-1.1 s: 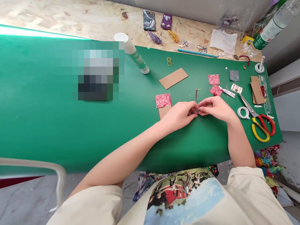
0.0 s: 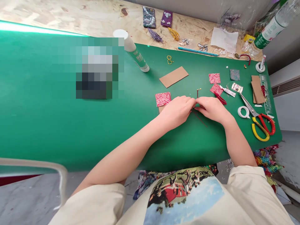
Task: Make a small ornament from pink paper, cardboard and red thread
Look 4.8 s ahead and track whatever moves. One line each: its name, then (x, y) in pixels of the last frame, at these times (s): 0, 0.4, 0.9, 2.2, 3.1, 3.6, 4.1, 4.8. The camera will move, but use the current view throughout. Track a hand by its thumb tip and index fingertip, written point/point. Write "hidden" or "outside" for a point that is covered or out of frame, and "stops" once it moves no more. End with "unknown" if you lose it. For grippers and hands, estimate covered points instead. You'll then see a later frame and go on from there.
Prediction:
left hand: (188, 107)/(190, 108) (185, 107)/(190, 110) (187, 109)/(191, 104) (195, 108)/(194, 107) (197, 103)/(192, 98) (197, 100)/(192, 95) (200, 104)/(194, 97) (193, 108)/(193, 104)
right hand: (198, 107)/(195, 109) (196, 107)/(196, 109) (197, 106)/(196, 108) (199, 103)/(195, 105) (197, 104)/(199, 104) (197, 104)/(198, 107) (200, 103)/(201, 104) (206, 99)/(205, 98)

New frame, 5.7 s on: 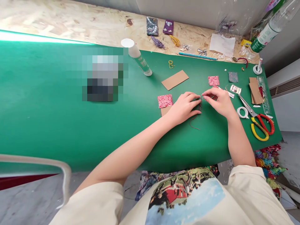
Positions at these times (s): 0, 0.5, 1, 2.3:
right hand: (204, 97)/(201, 98) (206, 90)/(208, 93) (210, 86)/(210, 90) (209, 84)/(208, 86)

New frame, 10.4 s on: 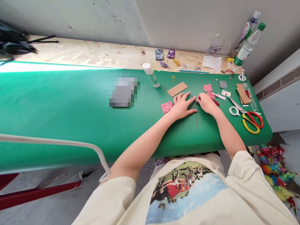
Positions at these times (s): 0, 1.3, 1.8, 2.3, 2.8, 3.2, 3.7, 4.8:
left hand: (196, 111)/(196, 97) (195, 101)/(192, 97) (196, 102)/(194, 98) (196, 104)/(195, 96) (197, 106)/(194, 95) (198, 107)/(193, 97) (199, 105)/(194, 106) (197, 101)/(191, 103)
right hand: (197, 100)/(196, 101) (195, 101)/(193, 103) (196, 100)/(195, 102) (196, 99)/(196, 101) (198, 98)/(196, 99) (193, 96)/(194, 98) (192, 96)/(196, 100) (195, 100)/(197, 101)

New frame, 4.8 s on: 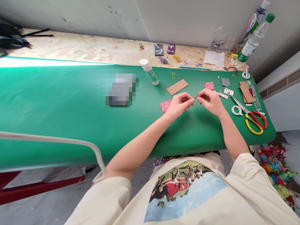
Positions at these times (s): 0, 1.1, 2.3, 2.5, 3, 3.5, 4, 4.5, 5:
left hand: (199, 100)/(192, 102) (200, 102)/(196, 94) (201, 105)/(198, 104) (201, 102)/(198, 103) (200, 102)/(196, 103) (200, 100)/(197, 102) (199, 101)/(195, 103) (199, 100)/(195, 102) (200, 101)/(194, 105)
right hand: (196, 98)/(198, 100) (194, 98)/(195, 101) (198, 92)/(201, 98) (195, 96)/(198, 99) (195, 96)/(197, 96) (193, 99)/(196, 98) (196, 94)/(197, 97) (196, 95)/(196, 97) (199, 92)/(199, 94)

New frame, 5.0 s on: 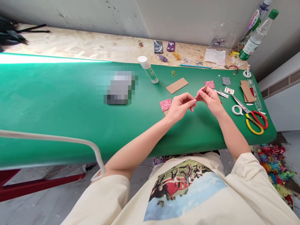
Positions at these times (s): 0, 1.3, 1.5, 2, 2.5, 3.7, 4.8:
right hand: (199, 91)/(200, 93) (196, 95)/(196, 98) (197, 95)/(194, 97) (194, 97)/(194, 97) (195, 96)/(194, 97) (197, 93)/(197, 96) (196, 93)/(194, 95)

